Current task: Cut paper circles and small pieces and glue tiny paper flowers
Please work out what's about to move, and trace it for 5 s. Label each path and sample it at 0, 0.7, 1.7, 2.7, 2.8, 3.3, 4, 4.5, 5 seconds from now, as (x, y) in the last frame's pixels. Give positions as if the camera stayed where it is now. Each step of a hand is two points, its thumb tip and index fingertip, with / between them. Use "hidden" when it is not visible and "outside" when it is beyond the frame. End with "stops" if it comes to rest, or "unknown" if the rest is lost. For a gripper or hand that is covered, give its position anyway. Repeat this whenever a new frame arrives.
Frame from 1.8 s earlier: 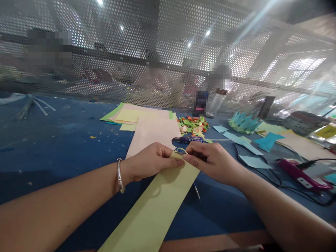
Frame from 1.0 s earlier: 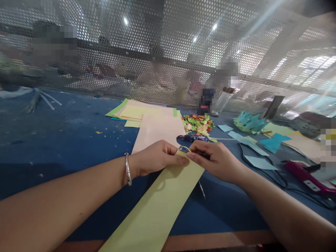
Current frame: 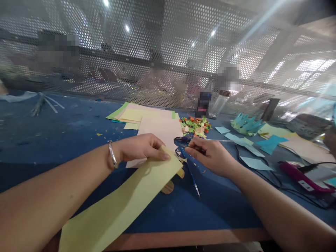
long yellow-green paper sheet: (122, 203) (111, 152) stops
thin yellow paper strip: hidden hidden (163, 131) (185, 138) (185, 138) (183, 137) (184, 138) stops
red-handled snips: (193, 149) (195, 157) (195, 155) hidden hidden hidden hidden (203, 165) (203, 165)
left hand: (173, 160)/(172, 165) (164, 146)/(165, 145) (170, 134)/(167, 131) (187, 141)/(181, 139) (187, 141)/(181, 139) (184, 141)/(176, 137) (187, 141)/(180, 140) (191, 141)/(180, 138) (192, 143)/(183, 139)
right hand: (186, 150)/(191, 155) (189, 160)/(195, 158) (193, 156)/(203, 159) (188, 154)/(181, 153) (187, 154)/(181, 154) (188, 152)/(180, 150) (186, 155)/(179, 153) (189, 144)/(187, 144) (188, 144)/(189, 143)

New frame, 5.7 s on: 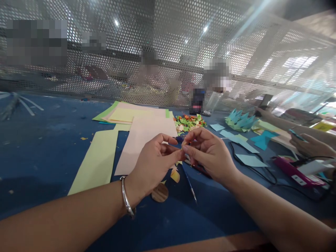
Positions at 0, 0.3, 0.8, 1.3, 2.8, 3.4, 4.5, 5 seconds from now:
thin yellow paper strip: (182, 146) (183, 146) (183, 146) (184, 148) (182, 133) (182, 141) (168, 131) (168, 132)
left hand: (189, 152)/(178, 145) (188, 151)/(179, 145) (188, 154)/(182, 147) (187, 156)/(182, 148) (181, 136)/(174, 137) (183, 141)/(178, 141) (170, 132)/(168, 131) (171, 133)/(168, 132)
right hand: (182, 148)/(187, 142) (182, 147)/(187, 141) (183, 147)/(188, 141) (184, 147)/(188, 141) (185, 135)/(186, 134) (183, 136)/(186, 142) (185, 167)/(190, 168) (188, 165)/(187, 166)

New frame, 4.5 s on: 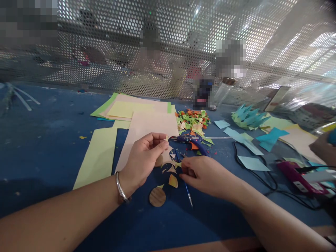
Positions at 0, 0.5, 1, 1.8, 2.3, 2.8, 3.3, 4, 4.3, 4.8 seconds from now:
thin yellow paper strip: (167, 139) (167, 142) (164, 140) (164, 142) (171, 153) (170, 162) (173, 163) (175, 163) stops
thin blue pen refill: (187, 190) (192, 193) (188, 187) (191, 167) (192, 158) (190, 160) (191, 159) (188, 160) stops
left hand: (170, 142)/(167, 138) (171, 144)/(168, 141) (167, 142)/(165, 140) (168, 143)/(166, 141) (175, 152)/(174, 150) (175, 145)/(173, 158) (179, 152)/(176, 156) (183, 161)/(179, 156) (183, 162)/(182, 156) (179, 160)/(184, 156)
right hand: (184, 175)/(189, 178) (187, 174)/(186, 175) (187, 178)/(184, 184) (193, 169)/(185, 162) (192, 159)/(185, 158) (191, 161)/(184, 162) (194, 160)/(187, 161) (192, 160)/(189, 164) stops

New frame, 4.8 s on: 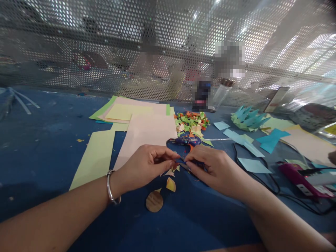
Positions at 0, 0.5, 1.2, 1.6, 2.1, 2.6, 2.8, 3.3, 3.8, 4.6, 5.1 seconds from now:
left hand: (176, 163)/(181, 159) (177, 162)/(179, 159) (179, 164)/(176, 153) (177, 162)/(176, 157) (179, 160)/(178, 159) (179, 163)/(177, 158) (179, 162)/(176, 157) (178, 169)/(176, 160) (181, 170)/(178, 156) (180, 167)/(175, 145) (181, 167)/(177, 152)
right hand: (191, 164)/(188, 169) (189, 163)/(186, 168) (189, 165)/(186, 171) (189, 166)/(186, 172) (189, 166)/(185, 173) (188, 167)/(185, 170) (188, 167)/(185, 168) (189, 169)/(186, 171) stops

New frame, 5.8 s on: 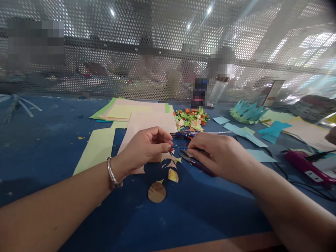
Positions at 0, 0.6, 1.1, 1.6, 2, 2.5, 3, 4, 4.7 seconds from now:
thin yellow paper strip: (171, 146) (168, 141) (178, 151) (176, 154) (176, 153) (167, 135) (167, 134) (171, 141) (170, 142)
thin blue pen refill: (186, 148) (194, 141) (188, 139) (186, 143) (187, 139) (185, 140) hidden hidden hidden
left hand: (176, 146)/(171, 141) (172, 140)/(166, 131) (182, 152)/(174, 133) (182, 157)/(179, 140) (183, 157)/(178, 147) (169, 141)/(167, 137) (167, 139)/(167, 135) (178, 145)/(171, 142) (177, 145)/(168, 136)
right hand: (191, 150)/(192, 154) (194, 145)/(194, 149) (182, 152)/(182, 153) (180, 156)/(179, 157) (178, 153)/(177, 154) (183, 144)/(191, 155) (184, 145)/(193, 157) (182, 148)/(188, 159) (181, 147)/(188, 163)

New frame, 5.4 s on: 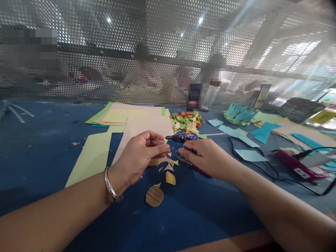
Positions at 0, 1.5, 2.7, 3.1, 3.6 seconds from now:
thin yellow paper strip: (166, 141) (174, 150) stops
left hand: (174, 146)/(164, 141) (179, 153)/(172, 149) (179, 150)/(171, 145) stops
right hand: (181, 150)/(191, 160) (177, 153)/(177, 156) stops

